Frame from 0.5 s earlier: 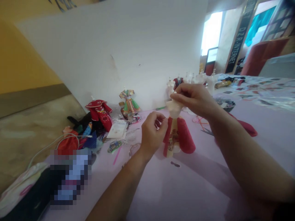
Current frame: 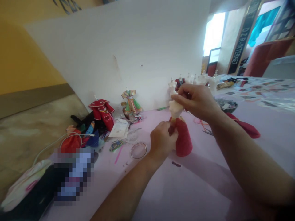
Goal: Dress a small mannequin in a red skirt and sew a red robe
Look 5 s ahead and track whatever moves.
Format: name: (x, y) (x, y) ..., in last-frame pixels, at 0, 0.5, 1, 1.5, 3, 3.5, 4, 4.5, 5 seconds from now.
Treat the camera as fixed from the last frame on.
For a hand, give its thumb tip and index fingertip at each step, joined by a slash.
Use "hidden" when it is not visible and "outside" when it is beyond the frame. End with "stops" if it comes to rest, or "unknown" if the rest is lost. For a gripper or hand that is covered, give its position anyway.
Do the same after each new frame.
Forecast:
small white mannequin in red and gold skirt: (177, 128) (176, 132) (174, 132) (173, 132) (173, 135) (177, 134) (175, 138) (177, 137) (172, 132)
left hand: (175, 130)/(173, 132) (169, 121)/(167, 128) (173, 120)/(170, 115) (171, 120)/(172, 118) (167, 120)/(168, 121) (168, 127)/(167, 126) (171, 135)/(172, 130) (172, 139)/(171, 135) (161, 123)/(158, 121)
right hand: (174, 97)/(181, 101) (174, 97)/(180, 102) (170, 100)/(173, 104) (190, 118)/(190, 124) (198, 156)/(198, 155) (198, 158)/(191, 152) (194, 151)/(184, 145) (190, 150)/(179, 142) (201, 147)/(194, 140)

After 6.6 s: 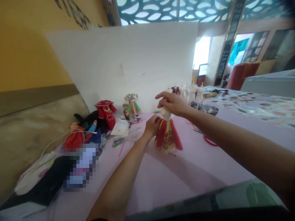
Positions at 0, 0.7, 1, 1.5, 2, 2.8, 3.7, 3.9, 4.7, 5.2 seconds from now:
left hand: (161, 120)/(161, 121) (163, 120)/(161, 120) (163, 122)/(162, 121) (161, 120)/(162, 119) (165, 123)/(166, 118) (162, 122)/(165, 119) (162, 122)/(163, 118) (159, 118)/(161, 115) (164, 141)/(164, 135) (161, 141)/(158, 144)
right hand: (160, 102)/(156, 99) (161, 101)/(157, 104) (162, 101)/(157, 104) (160, 102)/(156, 104) (168, 96)/(163, 96) (180, 150)/(176, 141) (185, 156)/(182, 151) (193, 144)/(190, 136) (165, 102)/(163, 95) (165, 102)/(161, 100)

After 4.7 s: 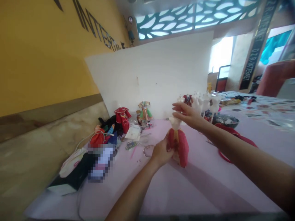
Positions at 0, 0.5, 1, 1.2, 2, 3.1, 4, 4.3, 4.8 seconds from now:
small white mannequin in red and gold skirt: (177, 141) (176, 140) (175, 128) (174, 124) (173, 123) stops
red embroidered miniature robe: (229, 131) (229, 131) hidden hidden hidden (226, 130) (240, 121) (245, 109) (231, 135)
left hand: (173, 149)/(173, 143) (169, 150)/(167, 152) (165, 142)/(164, 147) (166, 143)/(165, 149) (171, 148)/(169, 154) (174, 149)/(171, 155) (173, 148)/(169, 154) (178, 150)/(175, 153) (204, 147)/(203, 145)
right hand: (174, 114)/(172, 106) (174, 113)/(170, 111) (173, 105)/(169, 105) (173, 102)/(169, 102) (172, 103)/(169, 103) (223, 124)/(222, 122) (253, 102)/(257, 105) (255, 90)/(258, 93) (214, 107)/(216, 110)

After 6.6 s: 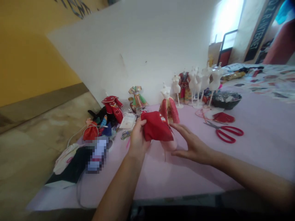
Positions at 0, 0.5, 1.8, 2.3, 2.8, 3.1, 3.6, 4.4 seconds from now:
red embroidered miniature robe: (158, 129) (173, 136) (177, 146) (173, 152) (175, 152) (186, 144) (191, 137) (186, 139)
left hand: (148, 120)/(150, 114) (160, 126)/(160, 128) (141, 118)/(141, 116) (168, 130)/(167, 131) (170, 124)/(167, 123) (163, 129)/(162, 132) (174, 138)/(177, 140) (158, 129)/(154, 130)
right hand: (174, 152)/(170, 125) (188, 116)/(185, 115) unknown

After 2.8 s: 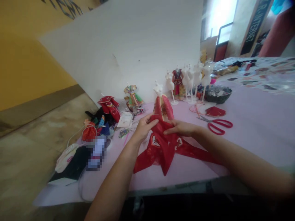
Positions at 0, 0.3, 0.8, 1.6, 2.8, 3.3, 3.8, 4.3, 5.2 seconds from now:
red embroidered miniature robe: (166, 146) (176, 138) (181, 132) (175, 133) (180, 139) (182, 153) (181, 152) (181, 150) (181, 149)
left hand: (160, 121)/(158, 120) (155, 125)/(155, 129) (165, 133)/(169, 135) (149, 125)/(146, 127) (121, 124)/(123, 120) (150, 125)/(152, 126) (156, 136)/(157, 130) (155, 130)/(155, 129) (160, 136)/(162, 132)
right hand: (165, 133)/(160, 131) (173, 119)/(170, 120) (176, 112)/(175, 113) (189, 107)/(190, 104) (241, 77)/(235, 69) (188, 114)/(191, 116) (187, 122)/(186, 118) (189, 118)/(189, 116) (187, 122)/(187, 119)

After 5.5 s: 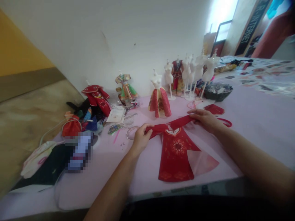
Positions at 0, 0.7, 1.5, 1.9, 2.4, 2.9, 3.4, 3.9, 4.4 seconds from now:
left hand: (152, 131)/(154, 127) (158, 136)/(157, 126) (154, 134)/(159, 128) (159, 138)/(162, 128) (158, 133)/(159, 128) (154, 133)/(158, 129) (155, 134)/(161, 129) (152, 130)/(153, 122) (167, 145)/(172, 141)
right hand: (189, 116)/(188, 113) (188, 118)/(187, 114) (188, 118)/(186, 116) (188, 119)/(186, 116) (189, 119)/(187, 116) (189, 117)/(188, 112) (163, 136)/(161, 139) (191, 155)/(180, 150) (217, 153)/(216, 155)

